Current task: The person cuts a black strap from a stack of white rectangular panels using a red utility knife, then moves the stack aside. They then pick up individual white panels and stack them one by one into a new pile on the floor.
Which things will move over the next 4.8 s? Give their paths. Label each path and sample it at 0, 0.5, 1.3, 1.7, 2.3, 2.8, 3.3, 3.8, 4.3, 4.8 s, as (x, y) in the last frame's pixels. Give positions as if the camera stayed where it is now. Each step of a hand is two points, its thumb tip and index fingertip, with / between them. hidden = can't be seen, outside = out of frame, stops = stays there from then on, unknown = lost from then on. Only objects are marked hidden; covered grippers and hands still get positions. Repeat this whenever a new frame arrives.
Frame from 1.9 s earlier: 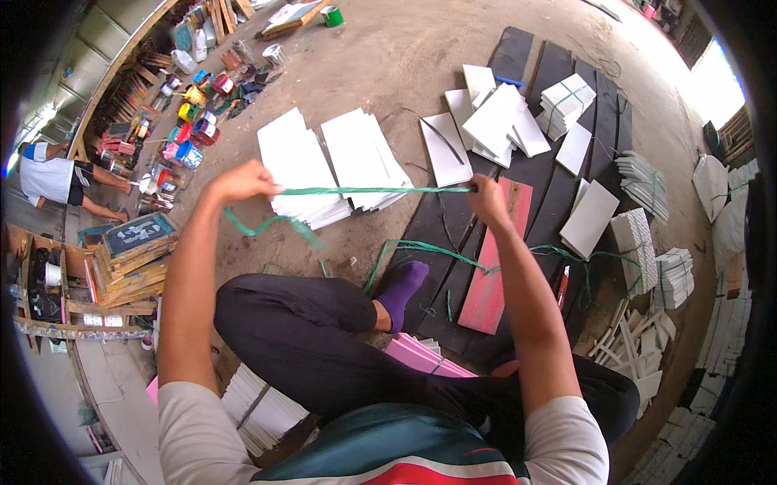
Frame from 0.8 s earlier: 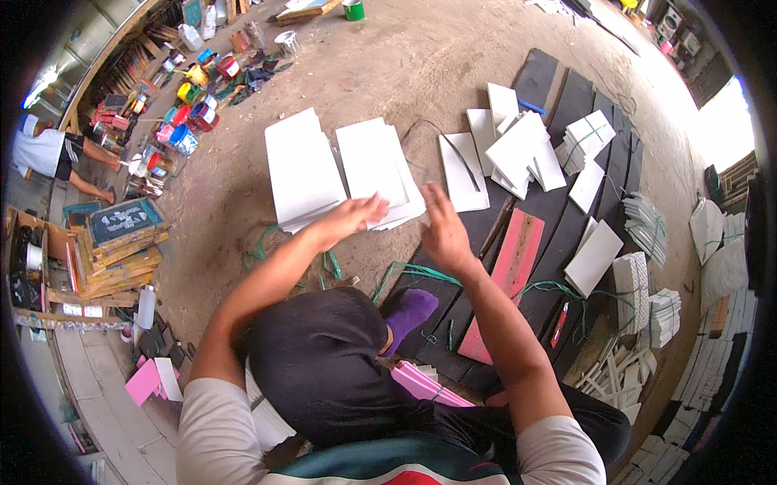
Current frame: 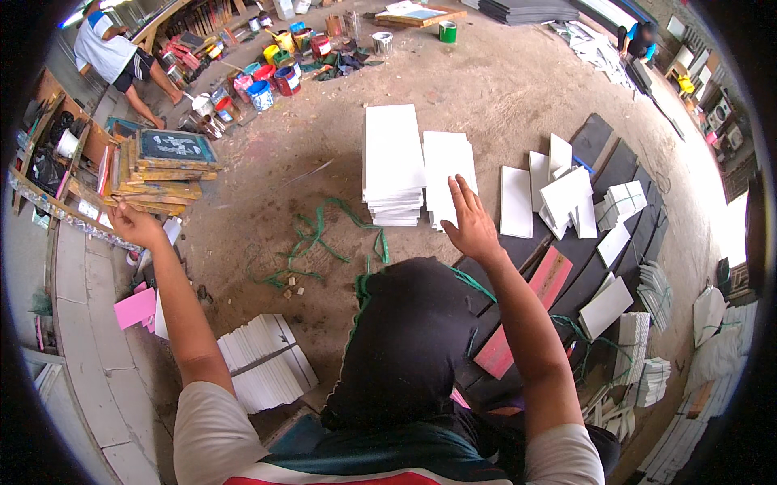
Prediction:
thin black strap: (279, 184) (228, 233) stops
white rectangular panel: (392, 147) (391, 149) (534, 179) (538, 299) (515, 330) (514, 319) (516, 322) (533, 315) stops
white rectangular panel: hidden hidden (409, 151) (409, 151) (409, 151) (409, 151) (409, 151) (415, 151) (424, 157) (523, 295)
left hand: (128, 203)/(126, 201) (361, 179)/(349, 178) (475, 207)/(488, 168) (507, 314)/(498, 296) (486, 328)/(477, 314) (483, 315)/(481, 305) (479, 328)/(482, 309) (454, 200)/(447, 188) (424, 196)/(406, 185) (498, 297)/(498, 276)
right hand: (445, 222)/(454, 179) (419, 192)/(428, 185) (527, 215)/(528, 208) (528, 323)/(528, 319) (499, 352)/(500, 351) (496, 345)/(502, 344) (496, 347)/(510, 345) (466, 247)/(477, 236) (448, 197)/(452, 191) (530, 301)/(538, 297)

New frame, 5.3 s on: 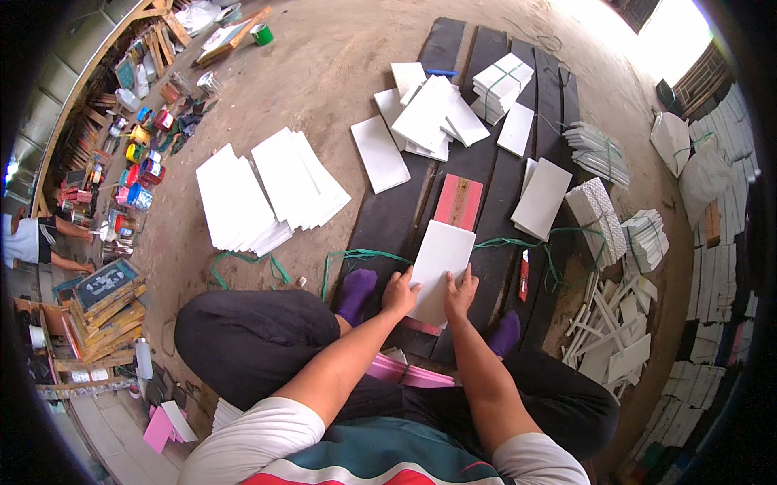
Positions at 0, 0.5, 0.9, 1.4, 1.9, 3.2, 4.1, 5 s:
white rectangular panel: (227, 196) (227, 196) (227, 196) (228, 193) (227, 193) (440, 271) (436, 259) (436, 259)
white rectangular panel: hidden hidden hidden hidden hidden (230, 194) (230, 194) (434, 246)
left hand: (421, 286)/(411, 267) (418, 275)/(403, 261) (301, 218)/(287, 224) (246, 250)/(247, 260) (241, 238)/(233, 243) (422, 289)/(412, 268) (258, 223)/(233, 224) (419, 273)/(408, 253)
right hand: (449, 274)/(470, 264) (445, 266)/(465, 255) (331, 218)/(338, 197) (257, 214)/(274, 203) (266, 211)/(275, 204) (447, 281)/(469, 273) (278, 220)/(288, 201) (455, 257)/(468, 245)

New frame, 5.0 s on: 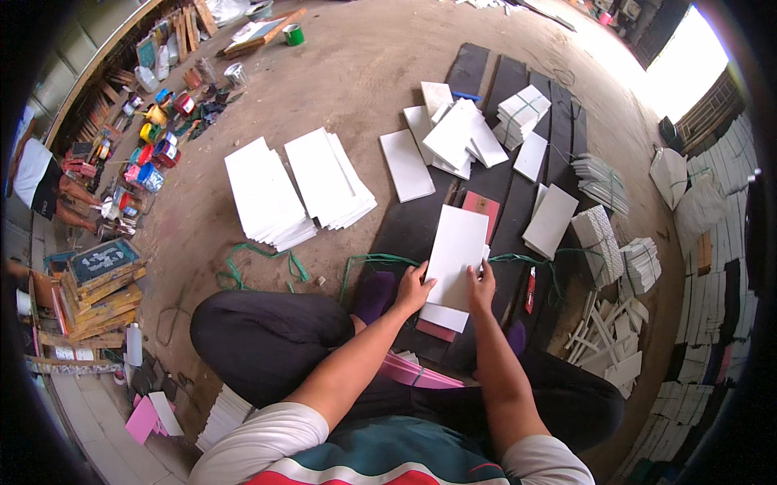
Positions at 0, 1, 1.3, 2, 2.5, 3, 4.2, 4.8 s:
white rectangular panel: (318, 172) (318, 172) (317, 173) (453, 239) (465, 280) (461, 281) (466, 267) (466, 267)
white rectangular panel: hidden hidden hidden (327, 179) (327, 179) (327, 179) (327, 179) (363, 196)
left hand: (437, 281)/(427, 261) (323, 220)/(312, 226) (325, 230)/(320, 228) (402, 260)/(402, 260) (443, 288)/(436, 275) (438, 292)/(428, 273) (371, 240)/(353, 242) (353, 244)/(351, 241)
right hand: (470, 268)/(483, 259) (372, 219)/(380, 207) (344, 208)/(357, 198) (466, 288)/(477, 270) (469, 321)/(482, 306) (467, 320)/(482, 307) (413, 244)/(426, 235) (380, 216)/(398, 215)

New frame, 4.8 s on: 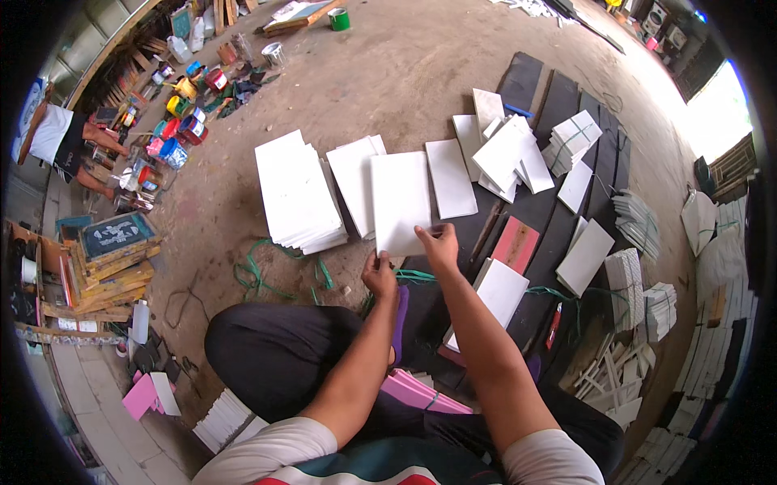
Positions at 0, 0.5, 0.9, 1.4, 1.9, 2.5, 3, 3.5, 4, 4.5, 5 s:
white rectangular panel: (402, 204) (496, 290) (491, 305) (489, 306) (503, 289) (503, 289) (503, 289) hidden hidden hidden hidden
white rectangular panel: (352, 179) (352, 179) (352, 179) (352, 179) (367, 180) (452, 208) (497, 299) (489, 305) (502, 293) stops
white rectangular panel: hidden hidden hidden hidden hidden (373, 185) (373, 185) (373, 185) (373, 185) (377, 185) (492, 239)
left hand: (384, 252)/(382, 247) (475, 296)/(469, 280) (468, 311)/(466, 295) (464, 302)/(460, 287) (367, 226)/(350, 226) (421, 253)/(413, 237) (478, 301)/(474, 286) (469, 308)/(465, 294) (391, 234)/(375, 236) (369, 231)/(363, 229) (457, 266)/(451, 254)
right hand: (417, 227)/(436, 228) (499, 305)/(516, 299) (491, 319)/(510, 314) (491, 313)/(513, 308) (401, 226)/(418, 207) (458, 222)/(473, 223) (504, 305)/(528, 297) (493, 310)/(517, 305) (431, 245)/(447, 228) (403, 214)/(418, 209) (503, 252)/(519, 242)

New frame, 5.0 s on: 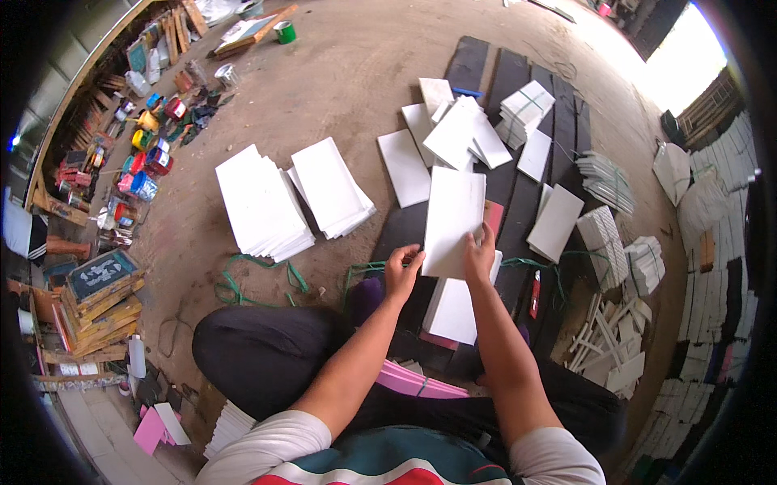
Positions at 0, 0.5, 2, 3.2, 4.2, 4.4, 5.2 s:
white rectangular panel: (453, 223) (472, 288) (476, 279) hidden hidden hidden hidden
white rectangular panel: (328, 183) (328, 183) (332, 185) (470, 284) (468, 289) (470, 289) (463, 317)
left hand: (424, 255)/(417, 245) (449, 291)/(445, 279) (334, 229)/(324, 228) (451, 289)/(448, 274) (446, 289)/(437, 277) (430, 264)/(423, 262) (400, 200)/(385, 201)
right hand: (469, 234)/(483, 222) (478, 299)/(496, 291) (345, 226)/(360, 212) (473, 305)/(498, 295) (476, 299)/(501, 298) (476, 271)/(496, 263) (419, 197)/(428, 192)

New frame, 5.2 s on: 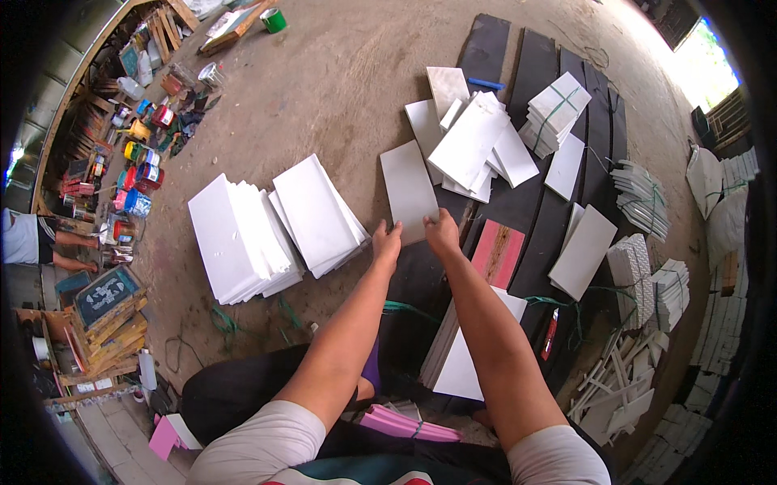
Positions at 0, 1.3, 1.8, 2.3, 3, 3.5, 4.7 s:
white rectangular panel: (410, 192) (476, 330) (475, 329) (481, 331) (494, 323) (494, 323) hidden
white rectangular panel: (314, 212) (314, 212) (314, 212) (314, 212) (314, 211) (433, 238) (480, 347)
left hand: (403, 222)/(387, 219) (460, 342)/(453, 320) (457, 342)/(450, 323) (436, 306)/(424, 294) (329, 247)/(309, 248) (401, 270)/(392, 254) (454, 329)/(447, 314)
right hand: (425, 218)/(437, 209) (492, 333)/(508, 321) (490, 336)/(506, 325) (472, 322)/(492, 308) (355, 246)/(367, 222) (457, 235)/(477, 216) (503, 336)/(520, 324)

